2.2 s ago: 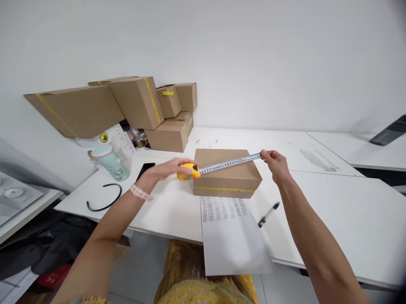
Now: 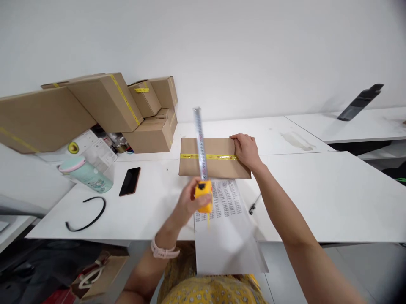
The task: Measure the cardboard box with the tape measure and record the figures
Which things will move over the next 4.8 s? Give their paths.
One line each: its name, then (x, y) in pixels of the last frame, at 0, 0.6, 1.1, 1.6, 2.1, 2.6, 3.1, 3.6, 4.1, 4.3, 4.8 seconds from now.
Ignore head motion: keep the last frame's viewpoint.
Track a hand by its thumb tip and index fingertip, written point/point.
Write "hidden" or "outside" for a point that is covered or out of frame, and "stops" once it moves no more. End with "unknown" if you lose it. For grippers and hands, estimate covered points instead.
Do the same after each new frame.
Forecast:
yellow tape measure: (204, 196) (214, 215) (218, 215) (216, 231) (214, 245) (214, 251) (198, 173) (198, 164) stops
cardboard box with yellow tape: (215, 158) (213, 157) (213, 158) (212, 162) (215, 167) stops
black and clear pen: (255, 204) (255, 204) (255, 204) (255, 204) (255, 204) (255, 204) (258, 203) (288, 215) (251, 218) (255, 212) (253, 208)
left hand: (210, 195)/(205, 186) (223, 214)/(217, 207) (227, 218)/(220, 208) (225, 245)/(219, 220) (223, 262)/(218, 230) (223, 277)/(213, 224) (206, 188)/(200, 163) (222, 217)/(225, 209) (237, 247)/(233, 225) stops
right hand: (236, 141)/(229, 141) (233, 142)/(219, 134) (231, 143)/(217, 138) (221, 151)/(223, 142) (246, 178)/(238, 167) (248, 225)/(245, 230) (256, 194)/(264, 194) (280, 211)/(278, 204) (241, 209)/(236, 209) (236, 208)/(238, 214) (234, 208)/(239, 214)

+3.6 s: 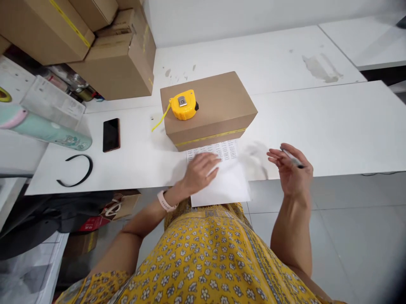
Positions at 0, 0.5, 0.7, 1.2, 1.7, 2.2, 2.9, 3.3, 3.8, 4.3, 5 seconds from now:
black and clear pen: (292, 158) (249, 165) (254, 158) (252, 154) (249, 158) (249, 158) (250, 158) (251, 158) stops
left hand: (215, 165)/(219, 157) (228, 186)/(226, 170) stops
right hand: (279, 154)/(278, 147) (236, 155)/(231, 155) (231, 155)/(233, 160) (229, 155)/(234, 160) (229, 157)/(234, 163) (228, 157)/(233, 164) (230, 156)/(234, 163) stops

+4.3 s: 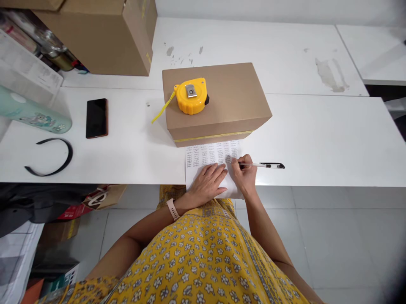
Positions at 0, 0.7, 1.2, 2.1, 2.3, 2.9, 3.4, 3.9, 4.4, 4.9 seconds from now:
yellow tape measure: (192, 96) (192, 96) (192, 96) (192, 96) (192, 96) (192, 96) (192, 96) (192, 96) (191, 94) (208, 124)
black and clear pen: (258, 165) (258, 163) (258, 164) (258, 163) (258, 163) (259, 162) (259, 163) (270, 170) (266, 159) (266, 159)
left hand: (228, 189)/(226, 171) (227, 189)/(225, 171) (228, 189)/(226, 172) (227, 188)/(226, 171) (227, 189)/(225, 171) (227, 189)/(225, 171) (227, 189)/(226, 171) (227, 189)/(227, 173) (203, 114)/(187, 84) (222, 133)/(208, 108)
right hand: (233, 158)/(237, 166) (233, 158)/(238, 165) (234, 158)/(238, 165) (234, 158)/(239, 165) (234, 158)/(239, 165) (234, 157)/(239, 165) (235, 158)/(240, 165) (266, 152)/(263, 150) (276, 155)/(272, 142) (285, 152)/(279, 145)

